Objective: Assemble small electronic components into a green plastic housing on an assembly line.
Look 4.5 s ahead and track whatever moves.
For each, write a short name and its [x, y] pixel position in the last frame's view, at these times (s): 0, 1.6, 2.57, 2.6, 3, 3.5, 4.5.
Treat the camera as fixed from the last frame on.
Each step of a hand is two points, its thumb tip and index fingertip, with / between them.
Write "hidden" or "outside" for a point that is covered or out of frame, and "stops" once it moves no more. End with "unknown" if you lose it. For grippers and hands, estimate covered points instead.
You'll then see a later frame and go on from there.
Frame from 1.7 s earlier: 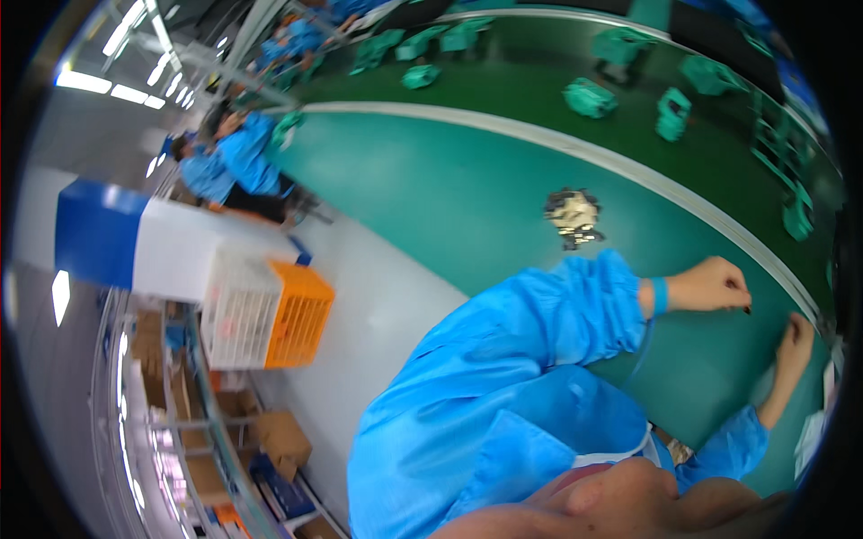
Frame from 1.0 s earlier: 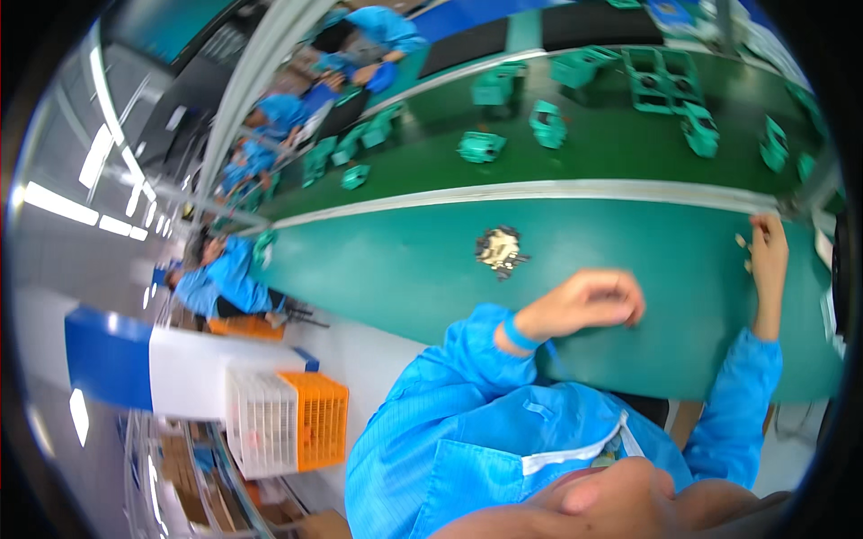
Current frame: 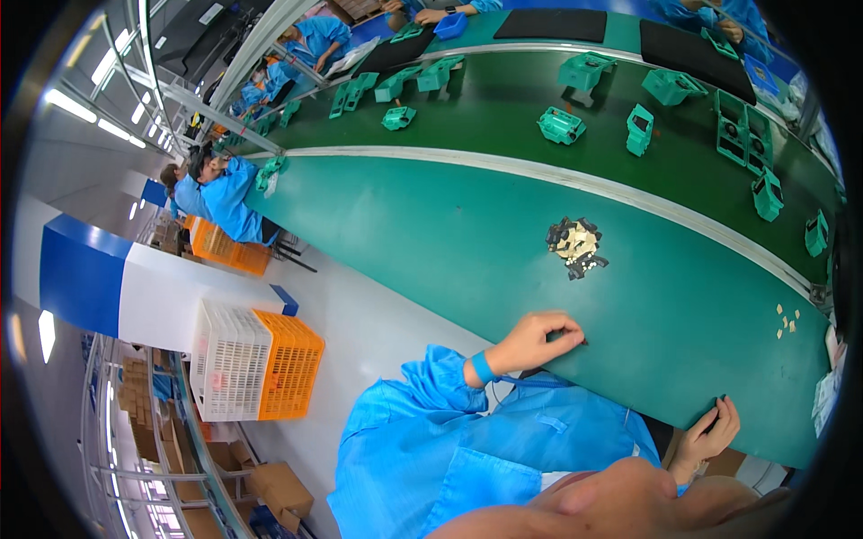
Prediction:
black flex cable: [584, 342] [591, 324] [597, 314] [596, 315] [600, 311] [598, 298] [703, 304]
left hand: [576, 337]/[578, 335] [583, 321]/[585, 319] [592, 314]/[593, 311] [592, 313]/[593, 311] [595, 313]/[597, 310] [592, 298]/[595, 299] [693, 306]/[681, 286]

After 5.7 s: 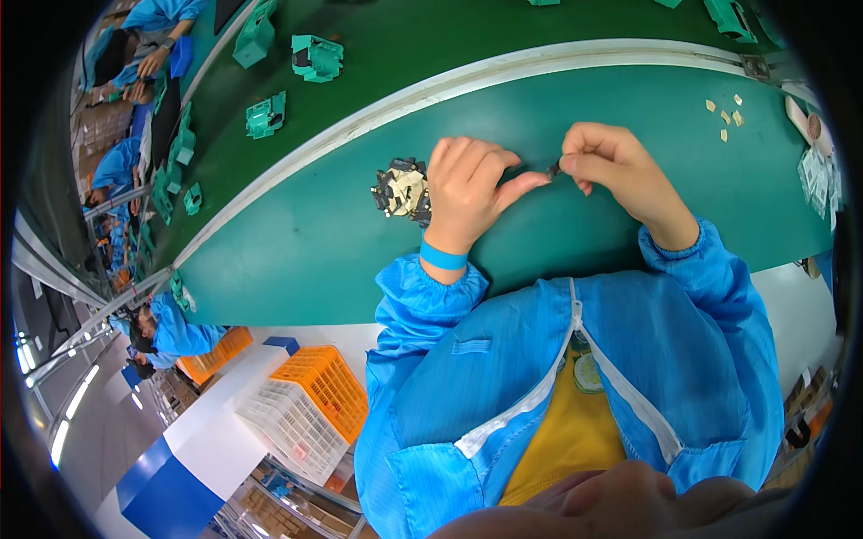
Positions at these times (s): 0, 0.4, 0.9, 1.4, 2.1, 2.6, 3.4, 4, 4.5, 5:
black flex cable: [554, 168] [560, 134] [561, 145] [561, 136] [575, 137] [580, 130] [598, 115] [606, 122] hidden hidden
green plastic housing: [725, 17] [725, 17] [725, 17] [725, 17] [725, 17] [725, 17] [725, 17] [725, 17] [725, 17] [680, 49]
left hand: [537, 176]/[511, 166] [515, 156]/[509, 149] [543, 158]/[531, 154] [547, 151]/[535, 154] [556, 153]/[547, 153] [565, 149]/[553, 149] [581, 154]/[568, 157] [585, 158]/[573, 160] [578, 166]/[571, 156] [580, 164]/[572, 146]
right hand: [561, 164]/[570, 176] [566, 141]/[575, 141] [569, 146]/[577, 145] [571, 140]/[573, 133] [582, 137]/[589, 138] [588, 130]/[598, 134] [607, 116]/[611, 117] [613, 122]/[618, 123] unknown

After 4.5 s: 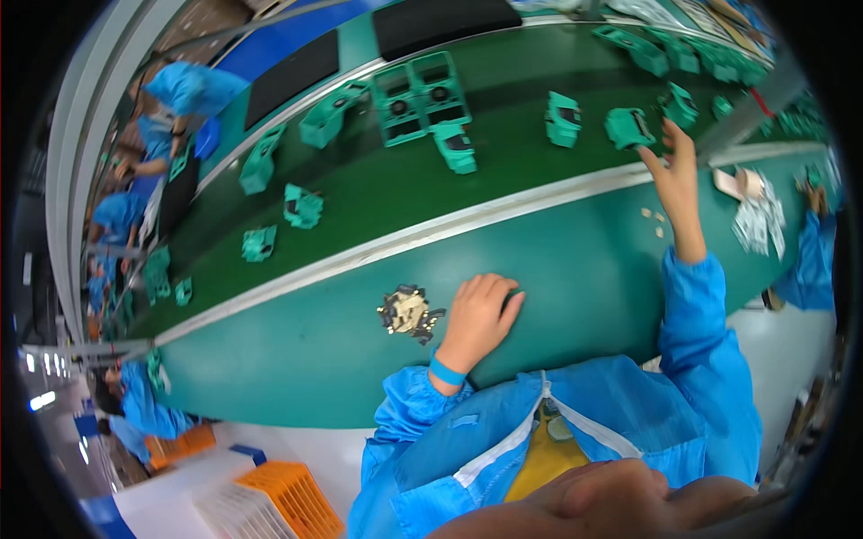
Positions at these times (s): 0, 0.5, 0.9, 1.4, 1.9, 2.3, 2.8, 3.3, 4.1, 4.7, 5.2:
black flex cable: hidden hidden hidden [558, 277] [565, 300] stops
green plastic housing: [628, 128] [605, 180] [516, 266] [524, 275] [538, 289] [538, 288] [541, 286] [543, 281] [546, 278] [552, 274] [555, 279]
left hand: [519, 297]/[514, 289] [520, 295]/[513, 281] [524, 283]/[497, 256] [539, 312]/[531, 264] [550, 328]/[543, 275] [548, 322]/[546, 274] [548, 315]/[546, 274] [552, 313]/[547, 273] [553, 309]/[547, 271] [555, 307]/[548, 271] [562, 318]/[546, 270]
right hand: [643, 149]/[664, 121] [611, 171]/[622, 136] [549, 234]/[557, 194] [568, 271]/[574, 273] [574, 298]/[579, 295] [571, 306]/[579, 299] [568, 307]/[576, 301] [569, 305]/[576, 299] [570, 301]/[577, 297] [575, 294]/[585, 291] [573, 298]/[580, 301]

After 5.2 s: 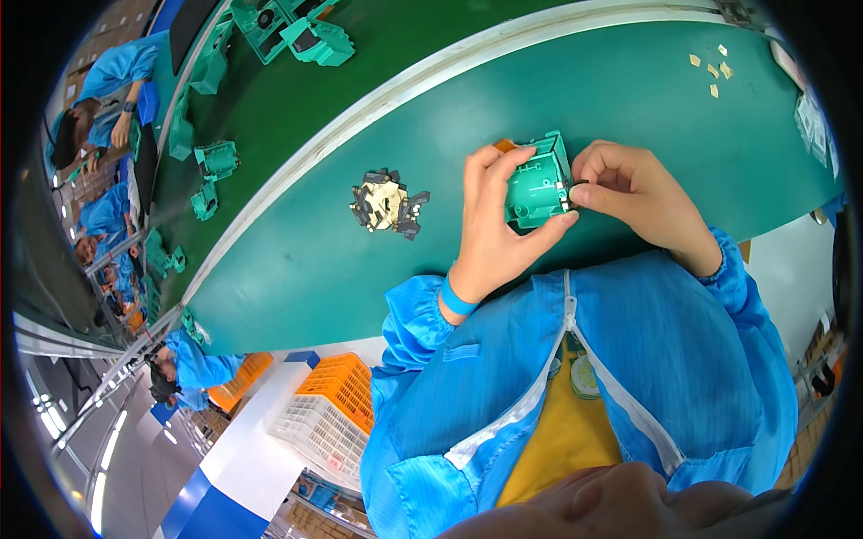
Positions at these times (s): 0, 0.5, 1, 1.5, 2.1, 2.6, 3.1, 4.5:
black flex cable: [573, 190] [542, 192] [535, 193] [534, 196] hidden hidden hidden hidden
green plastic housing: [538, 182] [519, 176] [517, 175] [519, 172] outside outside stops
left hand: [565, 215]/[533, 150] [531, 213]/[504, 152] [527, 207]/[501, 154] [529, 205]/[508, 148] [546, 181]/[521, 142] [402, 198]/[393, 189] [427, 180]/[417, 181] [547, 115]/[541, 106]
right hand: [576, 192]/[589, 195] [556, 191]/[570, 190] [548, 195]/[567, 193] [539, 181]/[545, 167] outside [526, 130]/[523, 124] [528, 145]/[528, 145] [564, 113]/[564, 115]

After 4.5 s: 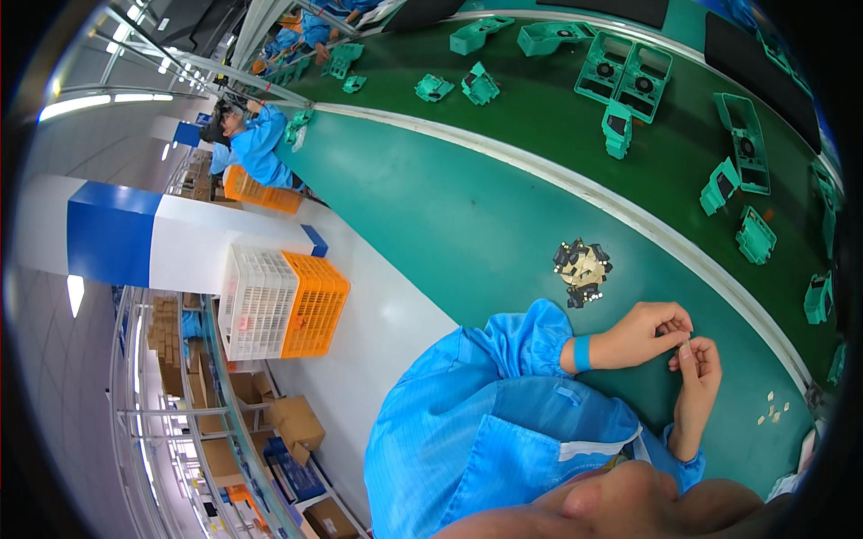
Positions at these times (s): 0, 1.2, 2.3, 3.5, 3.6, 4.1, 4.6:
black flex cable: [688, 338] [696, 338] [692, 339] [787, 411] [788, 416] [774, 407] [763, 391]
cream adhesive backing scrap: hidden hidden hidden [765, 393] [777, 413] hidden hidden
left hand: [682, 336]/[685, 328] [689, 342]/[690, 330] [684, 342]/[690, 336] [767, 379]/[759, 378] [780, 402]/[773, 398] [768, 407]/[768, 400] [758, 390]/[761, 385]
right hand: [687, 345]/[685, 345] [697, 347]/[695, 348] [692, 348]/[690, 343] [779, 417]/[781, 409] [783, 427]/[787, 419] [774, 412]/[780, 406] [761, 402]/[764, 398]

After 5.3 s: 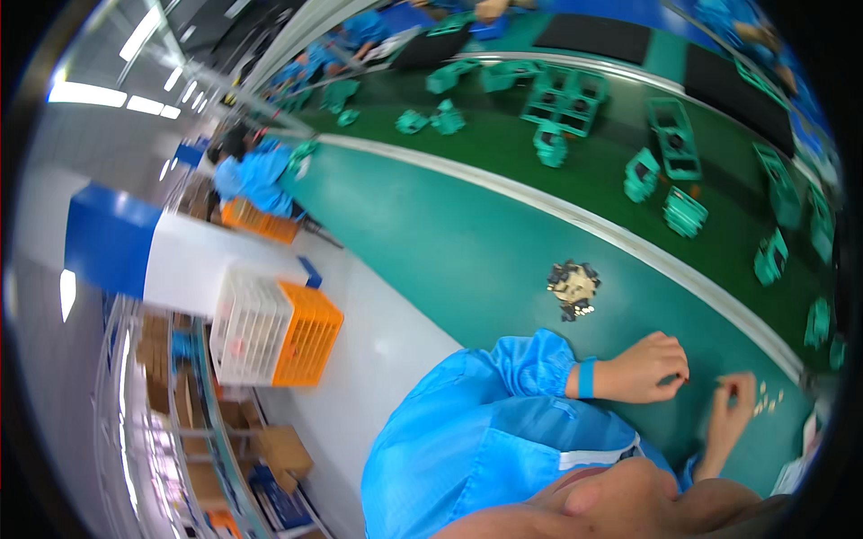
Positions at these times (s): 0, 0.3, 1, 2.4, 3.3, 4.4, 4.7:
black flex cable: [685, 380] [690, 368] hidden hidden [714, 384] [704, 307] [736, 329]
green plastic housing: [817, 321] [817, 321] [817, 321] [817, 321] [817, 321] [707, 358] [697, 374]
left hand: [676, 384]/[679, 380] [679, 377]/[679, 374] [670, 390]/[669, 386] [480, 423]/[475, 408] [476, 423]/[481, 417] [672, 387]/[685, 375] [672, 391]/[694, 367]
right hand: [725, 387]/[725, 388] [771, 374]/[769, 375] [704, 369]/[686, 392] [731, 379]/[728, 379] [716, 388]/[712, 389] [705, 379]/[711, 321] [722, 401]/[745, 347]

